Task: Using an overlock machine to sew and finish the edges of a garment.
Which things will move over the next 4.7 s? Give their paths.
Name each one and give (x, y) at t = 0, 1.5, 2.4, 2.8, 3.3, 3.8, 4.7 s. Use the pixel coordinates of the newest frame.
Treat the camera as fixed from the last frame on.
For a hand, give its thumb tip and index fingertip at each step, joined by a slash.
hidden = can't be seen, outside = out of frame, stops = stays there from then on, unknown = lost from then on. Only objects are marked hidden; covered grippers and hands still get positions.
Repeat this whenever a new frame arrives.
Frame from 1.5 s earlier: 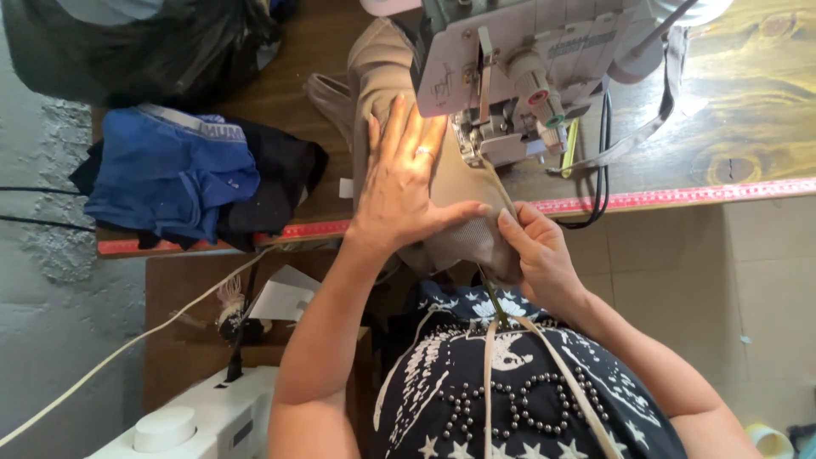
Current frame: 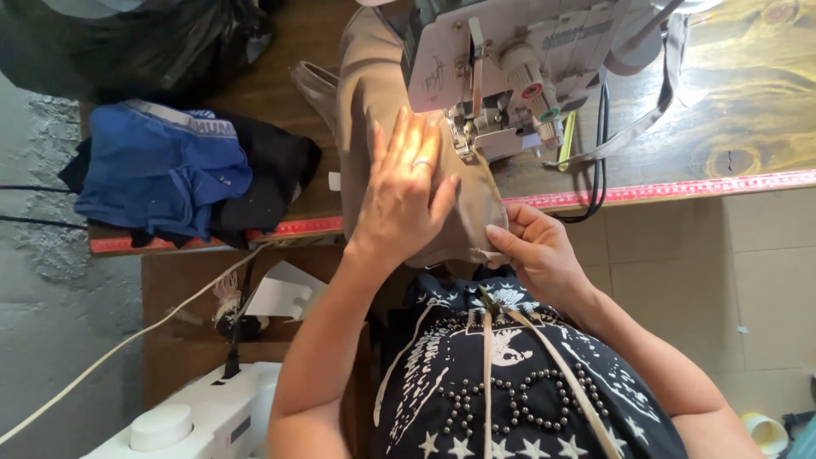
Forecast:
beige garment: (414, 159) (406, 160) (397, 164) (391, 147) (386, 139) (372, 144) (378, 133)
left hand: (460, 180)/(429, 138) (464, 195)/(412, 103) (454, 177)/(403, 95) (474, 210)/(475, 178) (485, 204)/(470, 179) (468, 168)/(460, 170) (445, 161)/(451, 159)
right hand: (489, 228)/(487, 219) (492, 220)/(488, 219) (490, 204)/(492, 219) (495, 196)/(491, 210) (501, 179)/(498, 197) (495, 168)/(521, 211) (486, 160)/(484, 172)

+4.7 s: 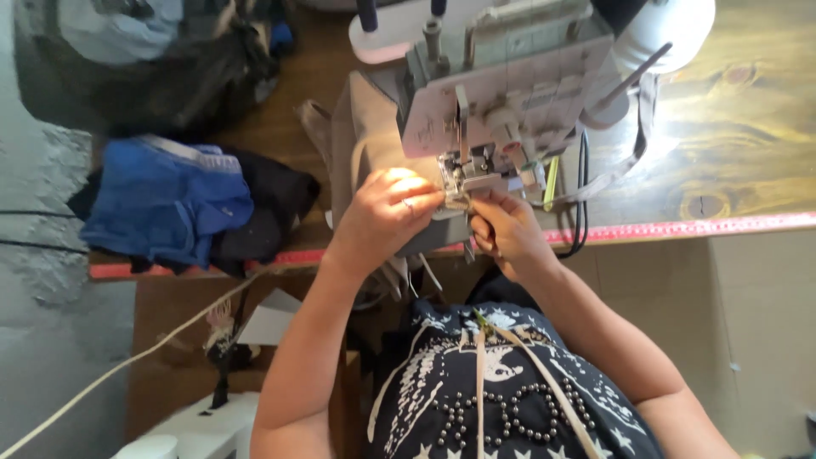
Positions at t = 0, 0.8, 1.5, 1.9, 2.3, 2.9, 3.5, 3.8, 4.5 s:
beige garment: (374, 172) (361, 172) (361, 189) (364, 203) (360, 214) (354, 240) (367, 229) (369, 216) (565, 343)
long grey fabric strip: (618, 172) (625, 174) (618, 178) (612, 177) (638, 127) (623, 153) stops
small thread snips on a cord: (483, 321) (483, 321) (483, 321) (483, 321) (483, 321) (476, 338) (431, 201) (420, 173) hidden
left hand: (434, 200)/(440, 199) (433, 196)/(440, 188) (422, 174)/(427, 166) (407, 137)/(407, 110) (368, 127)/(371, 132) (379, 181)/(373, 189) (386, 190)/(376, 201) (385, 191)/(375, 203) (605, 394)/(595, 307)
right hand: (473, 198)/(472, 209) (473, 188)/(473, 204) (499, 180)/(488, 192) (587, 195)/(568, 207) (707, 44)/(708, 36) (481, 345)/(483, 324) (443, 216)/(458, 204) (444, 197)/(446, 190) (678, 409)/(611, 357)

